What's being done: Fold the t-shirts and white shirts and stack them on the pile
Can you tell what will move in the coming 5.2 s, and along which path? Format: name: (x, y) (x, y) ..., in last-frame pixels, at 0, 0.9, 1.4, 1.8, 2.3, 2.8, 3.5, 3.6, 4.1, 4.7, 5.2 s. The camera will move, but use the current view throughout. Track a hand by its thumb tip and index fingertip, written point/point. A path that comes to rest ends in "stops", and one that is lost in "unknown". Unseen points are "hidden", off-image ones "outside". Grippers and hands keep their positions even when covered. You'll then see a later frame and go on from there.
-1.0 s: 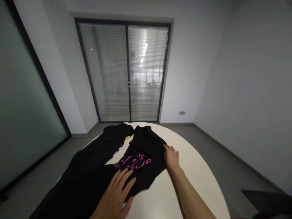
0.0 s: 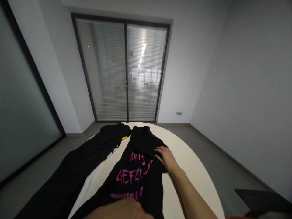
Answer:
black t-shirt with pink lettering: (135, 172) (139, 171) (139, 171) (140, 170) (144, 170) (144, 167) (142, 169) (142, 169) (142, 169) (140, 167) (141, 172)
left hand: (147, 218)/outside (136, 155)/(135, 149) (129, 152)/(125, 148) (126, 151)/(121, 145) (128, 153)/(124, 147) (123, 147)/(124, 147) (146, 190)/(150, 171) (146, 196)/(152, 174) (141, 178)/(145, 175) (149, 200)/(150, 197) outside
right hand: (156, 155)/(154, 150) (176, 143)/(175, 146) (167, 151)/(169, 142) (156, 155)/(163, 158) (173, 159)/(172, 154) (169, 148)/(170, 140) (164, 156)/(163, 144) (165, 157)/(163, 144) (154, 179)/(153, 171) (157, 165)/(157, 166) (166, 151)/(167, 152)

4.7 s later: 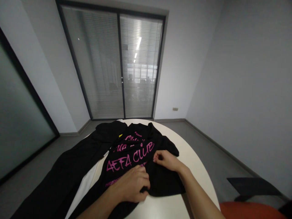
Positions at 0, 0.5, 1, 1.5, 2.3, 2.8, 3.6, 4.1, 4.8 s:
black t-shirt with pink lettering: (137, 163) (139, 168) (141, 174) (143, 171) (144, 172) (146, 172) (145, 168) stops
left hand: (147, 196)/(147, 193) outside (163, 217)/(166, 218) (124, 153)/(123, 146) (119, 150)/(116, 143) (112, 151)/(114, 138) (112, 138)/(114, 127) (108, 142)/(114, 133) (120, 148)/(122, 144)
right hand: (154, 161)/(155, 161) (163, 146)/(164, 147) (160, 142)/(163, 138) (178, 132)/(183, 129) (176, 147)/(178, 151) (181, 150)/(184, 156) (146, 152)/(149, 146) (136, 174)/(135, 167) (126, 213)/(123, 198)

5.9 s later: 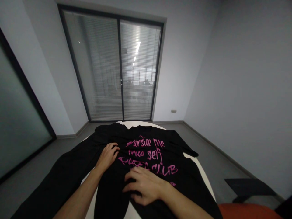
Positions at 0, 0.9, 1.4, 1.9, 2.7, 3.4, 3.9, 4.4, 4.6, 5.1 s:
black t-shirt with pink lettering: (145, 167) (145, 174) (146, 170) (145, 173) (144, 171) (143, 169) (142, 167) (141, 169) (142, 169) (143, 174)
left hand: (117, 151)/(120, 150) (117, 150)/(118, 149) (117, 152)/(119, 150) (114, 148)/(118, 140) (104, 136)/(103, 126) (111, 127)/(107, 129) (114, 126)/(113, 127) (108, 123)/(103, 119) (112, 128)/(111, 126) (110, 150)/(114, 142)
right hand: (131, 200)/(124, 192) outside (133, 163)/(131, 170) outside (123, 206)/(116, 182) (160, 135)/(161, 133) (162, 133)/(163, 134) (154, 136)/(157, 131) (151, 138)/(154, 135) (151, 148)/(151, 148)

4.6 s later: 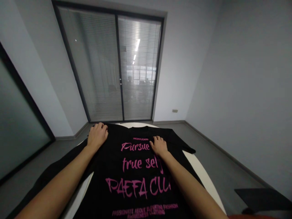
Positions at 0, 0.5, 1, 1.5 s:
black t-shirt with pink lettering: (141, 176) (141, 184) (143, 185) (144, 184)
left hand: (107, 131)/(106, 128) (105, 156)/(110, 146) (101, 162)/(102, 153) (100, 163)/(102, 156)
right hand: (151, 141)/(153, 137) (151, 153)/(151, 152) (180, 153)/(180, 150) (186, 155)/(184, 152)

